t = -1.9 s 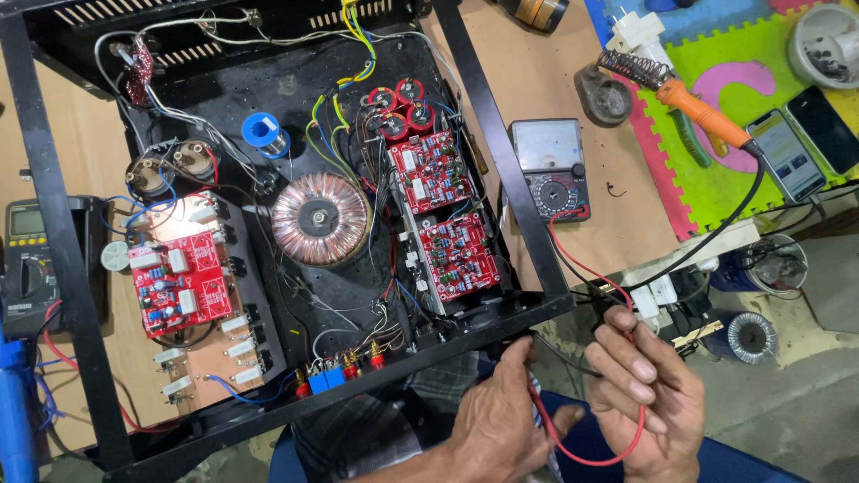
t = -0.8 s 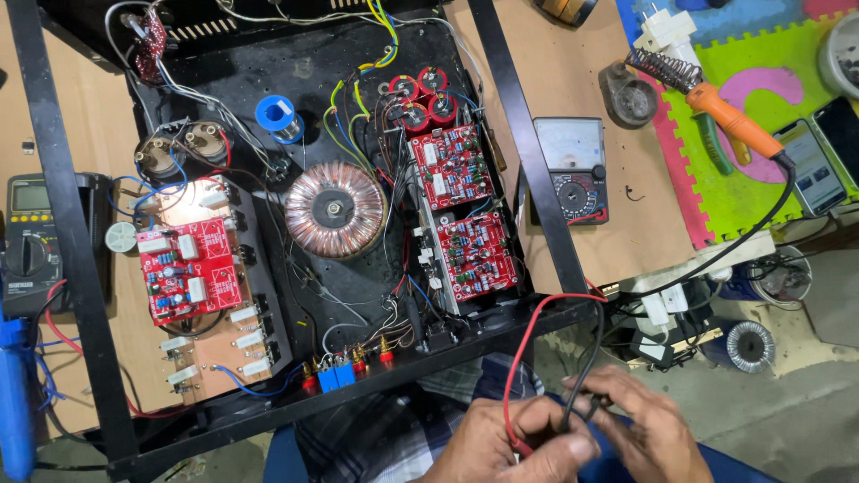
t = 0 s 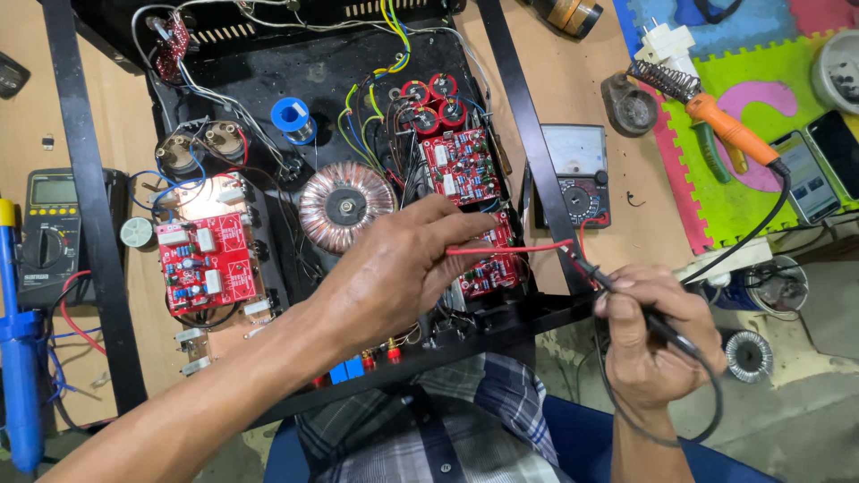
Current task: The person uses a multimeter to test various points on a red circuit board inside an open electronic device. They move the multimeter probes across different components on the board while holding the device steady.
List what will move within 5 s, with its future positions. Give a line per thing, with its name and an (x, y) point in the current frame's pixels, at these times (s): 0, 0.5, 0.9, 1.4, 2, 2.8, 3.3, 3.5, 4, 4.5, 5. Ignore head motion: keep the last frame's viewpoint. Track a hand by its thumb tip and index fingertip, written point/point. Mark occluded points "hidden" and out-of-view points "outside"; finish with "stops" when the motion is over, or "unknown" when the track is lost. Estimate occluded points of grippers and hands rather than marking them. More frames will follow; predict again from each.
red multimeter probe with lead: (459, 251) (440, 237) (445, 249) (456, 265) (461, 271) (461, 273) (461, 273) (461, 272) (478, 263) (481, 254) (482, 249)
black multimeter probe with lead: (642, 313) (549, 305) (555, 313) (554, 311) (546, 308) (546, 308) (546, 308) (552, 310) (566, 302) (562, 296) (563, 293)
left hand: (474, 261)/(496, 223) (458, 249)/(470, 242) (469, 260)/(474, 251) (476, 279)/(480, 269) (479, 283)/(483, 267) (476, 281)/(480, 273) (477, 283)/(479, 273) (477, 279)/(482, 271) (496, 271)/(497, 255) (494, 265)/(494, 254) (493, 259)/(492, 253)
right hand: (621, 291)/(629, 295) (527, 298)/(532, 289) (525, 288)/(527, 290) (515, 293)/(525, 292) (508, 293)/(514, 297) (508, 292)/(513, 299) (507, 292)/(513, 299) (515, 291)/(518, 298) (527, 288)/(530, 279) (522, 281)/(527, 277) (522, 278)/(525, 278)

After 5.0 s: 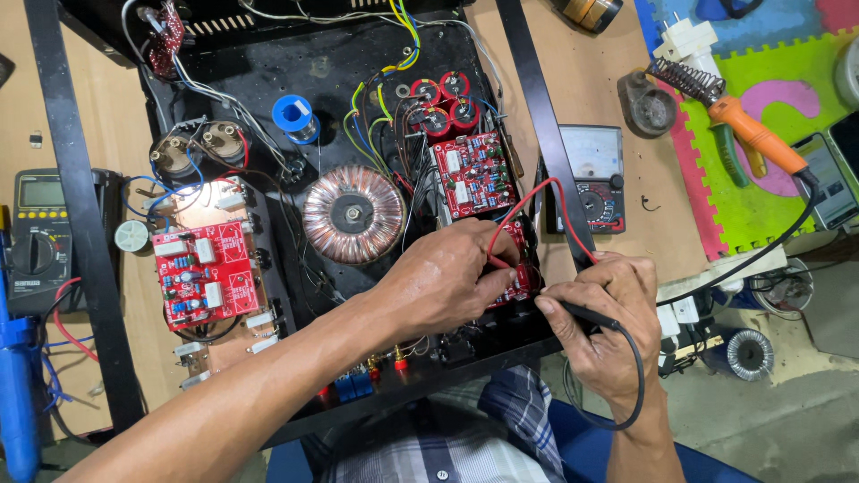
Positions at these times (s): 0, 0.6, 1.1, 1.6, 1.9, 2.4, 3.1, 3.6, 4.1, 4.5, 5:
red multimeter probe with lead: (498, 263) (499, 263) (498, 263) (486, 243) (472, 233) (479, 247) stops
black multimeter probe with lead: (585, 314) (584, 313) (585, 313) (602, 312) (578, 287) (569, 297) (562, 292) (562, 292) (563, 286) stops
left hand: (509, 274)/(508, 267) (509, 274)/(508, 269) (508, 275)/(509, 268) (507, 253)/(508, 248) (489, 248)/(494, 244) (495, 253)/(498, 241) (494, 253)/(497, 237) stops
right hand: (542, 296)/(544, 296) (541, 298)/(545, 295) (542, 296)/(544, 296) (560, 292)/(562, 293) (545, 273)/(550, 263) (531, 277)/(532, 274) (526, 275)/(528, 270) stops

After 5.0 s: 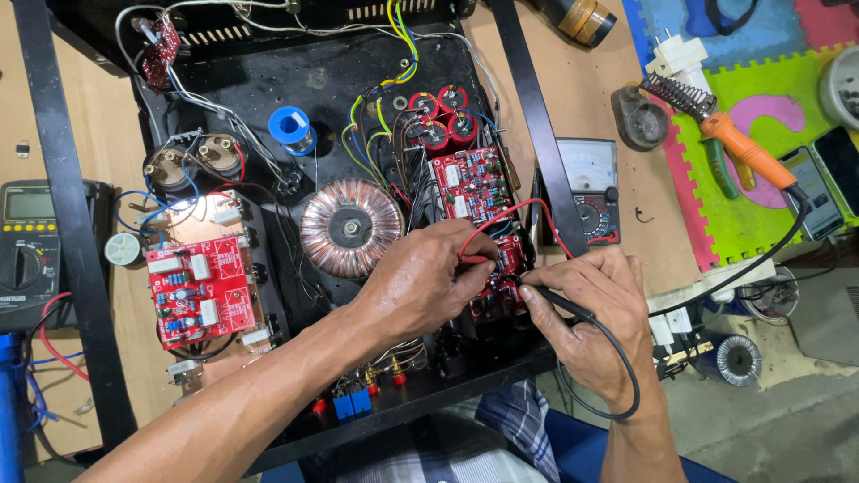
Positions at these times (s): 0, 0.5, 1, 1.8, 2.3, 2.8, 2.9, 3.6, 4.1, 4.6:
black multimeter probe with lead: (560, 301) (561, 301) (558, 297) (560, 292) (568, 274) (560, 272) (560, 271) (561, 273) (565, 279) (562, 283)
right hand: (522, 290)/(527, 285) (525, 290)/(528, 286) (520, 287)/(529, 284) (522, 283)/(527, 280) (535, 268)/(540, 258) (527, 270)/(533, 256) (526, 271)/(532, 257) (527, 271)/(533, 257) (529, 271)/(534, 267) (527, 278)/(531, 269)

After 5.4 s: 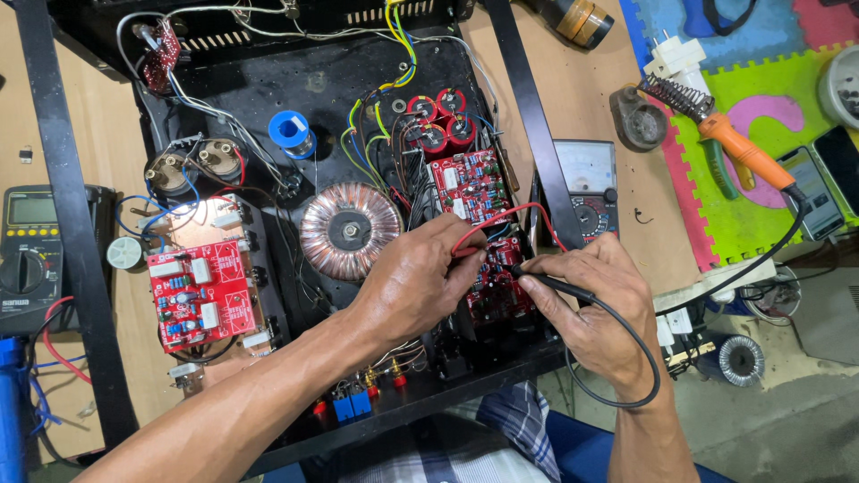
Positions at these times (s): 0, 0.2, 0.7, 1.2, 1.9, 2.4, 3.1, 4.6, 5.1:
red multimeter probe with lead: (464, 251) (464, 251) (463, 251) (456, 233) (454, 229) (451, 228) (446, 224) stops
left hand: (481, 257)/(479, 253) (481, 256)/(480, 254) (481, 256)/(480, 254) (474, 244)/(471, 245) (471, 242)/(474, 242) (472, 243)/(473, 241) (469, 238)/(470, 240) stops

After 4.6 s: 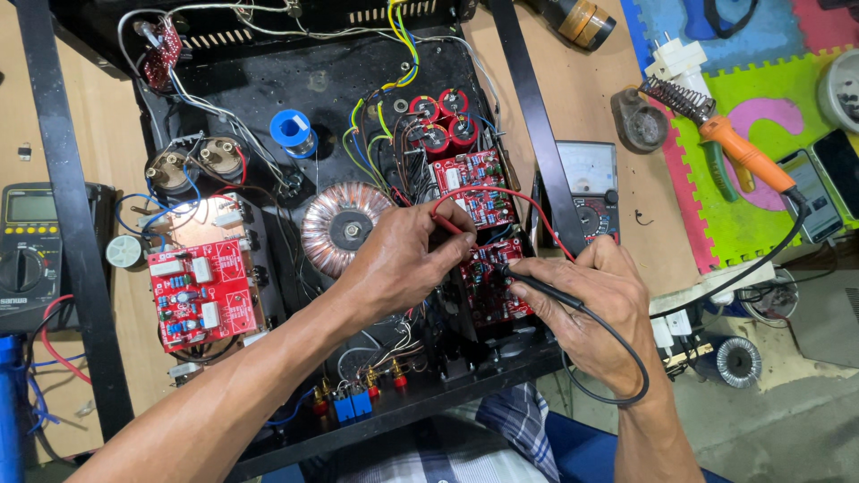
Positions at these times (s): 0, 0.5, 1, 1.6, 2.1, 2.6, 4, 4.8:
red multimeter probe with lead: (447, 224) (447, 223) (450, 227) (450, 228) (452, 228) (459, 238) (484, 245) (500, 232)
left hand: (470, 239)/(473, 243) (465, 238)/(469, 244) (468, 244)/(471, 243) (468, 244)/(470, 243) (470, 243)/(472, 243) (478, 254)/(480, 255) (495, 262)/(488, 255) (505, 262)/(490, 253)

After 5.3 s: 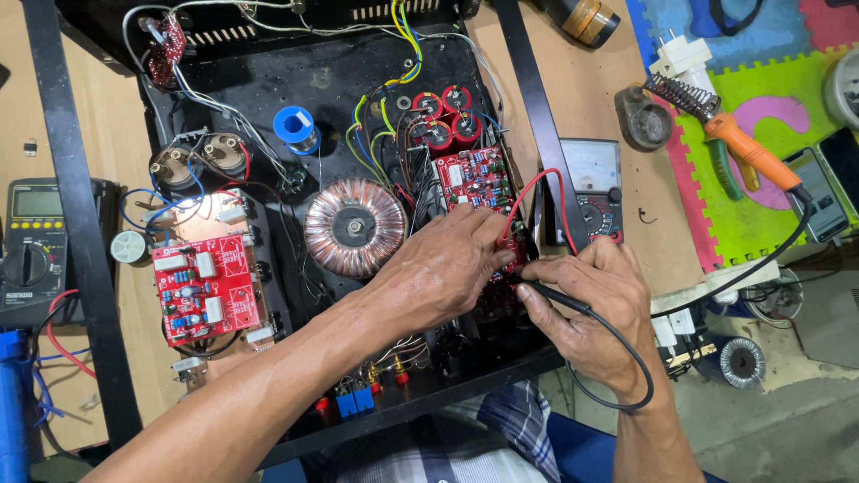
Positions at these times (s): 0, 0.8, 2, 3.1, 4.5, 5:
left hand: (509, 259)/(503, 243) (507, 243)/(493, 245) (509, 250)/(495, 247) (515, 246)/(495, 248) (513, 246)/(486, 249) (519, 251)/(507, 246)

